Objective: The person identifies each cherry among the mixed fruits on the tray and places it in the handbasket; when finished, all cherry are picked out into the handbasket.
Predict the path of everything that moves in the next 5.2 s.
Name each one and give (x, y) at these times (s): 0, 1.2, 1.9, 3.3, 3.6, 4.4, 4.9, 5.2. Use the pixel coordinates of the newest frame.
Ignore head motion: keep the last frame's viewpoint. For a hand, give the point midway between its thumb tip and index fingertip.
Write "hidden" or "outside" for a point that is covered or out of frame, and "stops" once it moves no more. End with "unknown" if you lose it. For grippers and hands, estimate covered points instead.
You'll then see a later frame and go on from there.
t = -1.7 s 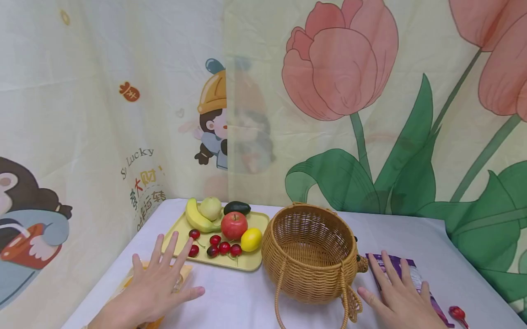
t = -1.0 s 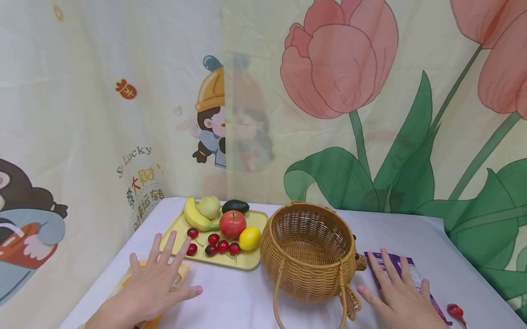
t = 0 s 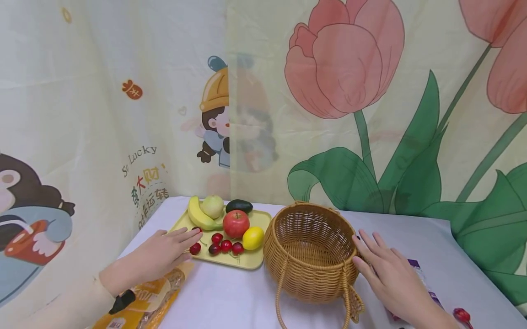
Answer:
red cherry: (195, 249) (195, 249) (197, 248) (262, 196) (290, 205) (326, 243) (328, 257) (325, 260)
left hand: (196, 248) (195, 251) (198, 253) (260, 199) (291, 207) (327, 246) (328, 257) (329, 256)

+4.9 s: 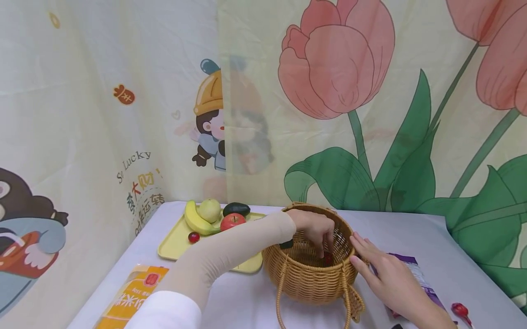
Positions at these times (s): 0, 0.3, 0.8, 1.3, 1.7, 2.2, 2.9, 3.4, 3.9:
left hand: (327, 257) (328, 256) (327, 243) (287, 197) (224, 198) (178, 235) (192, 242) (193, 247) (193, 247)

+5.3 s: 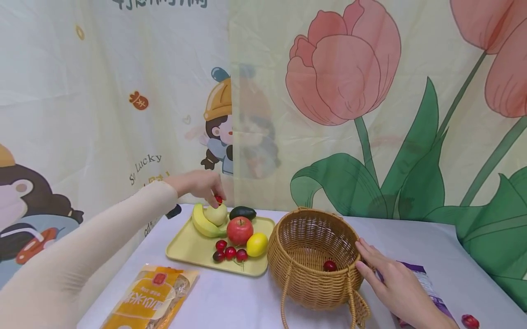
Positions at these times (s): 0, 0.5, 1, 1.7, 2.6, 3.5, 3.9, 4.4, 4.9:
red cherry: (219, 199) (282, 202) (326, 230) (327, 247) (318, 255) stops
left hand: (220, 206) (284, 210) (327, 238) (329, 254) (328, 253) (331, 235) (290, 208) (218, 221) (199, 242)

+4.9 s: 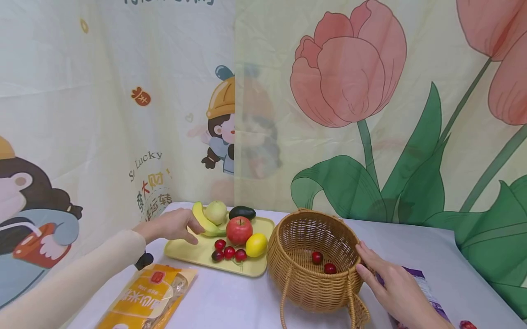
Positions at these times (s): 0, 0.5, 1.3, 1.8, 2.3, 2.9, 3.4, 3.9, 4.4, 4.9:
dark red cherry: (217, 256) (217, 256) (218, 255) (219, 256) (214, 251) (232, 214) (290, 216) (326, 241) (324, 256) (322, 265)
left hand: (198, 241) (200, 247) (217, 258) (218, 258) (215, 254) (232, 216) (292, 218) (328, 243) (326, 257) (327, 257)

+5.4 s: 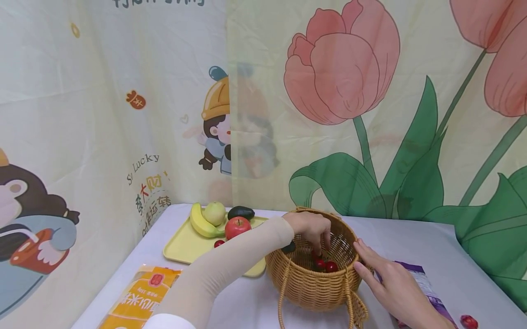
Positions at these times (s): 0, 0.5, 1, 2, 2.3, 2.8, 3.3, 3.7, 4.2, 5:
red cherry: (219, 244) (219, 244) (219, 244) (219, 244) (219, 244) (220, 246) (220, 246) (214, 243) (199, 225) (273, 210)
left hand: (323, 255) (325, 254) (313, 223) (210, 243) (215, 246) (220, 248) (219, 248) (214, 247) (198, 229) (272, 212)

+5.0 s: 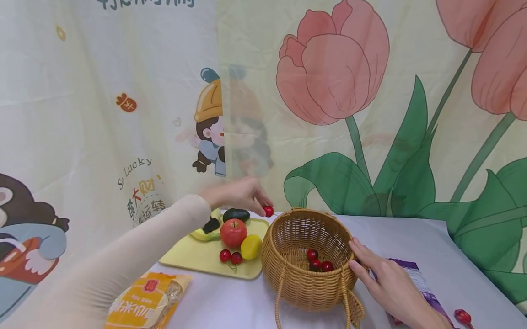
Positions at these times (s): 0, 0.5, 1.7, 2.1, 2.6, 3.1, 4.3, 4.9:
red cherry: (268, 211) (316, 237) (323, 258) stops
left hand: (267, 213) (317, 238) (326, 252) (326, 253) (327, 253) (329, 245) (215, 231) (220, 253)

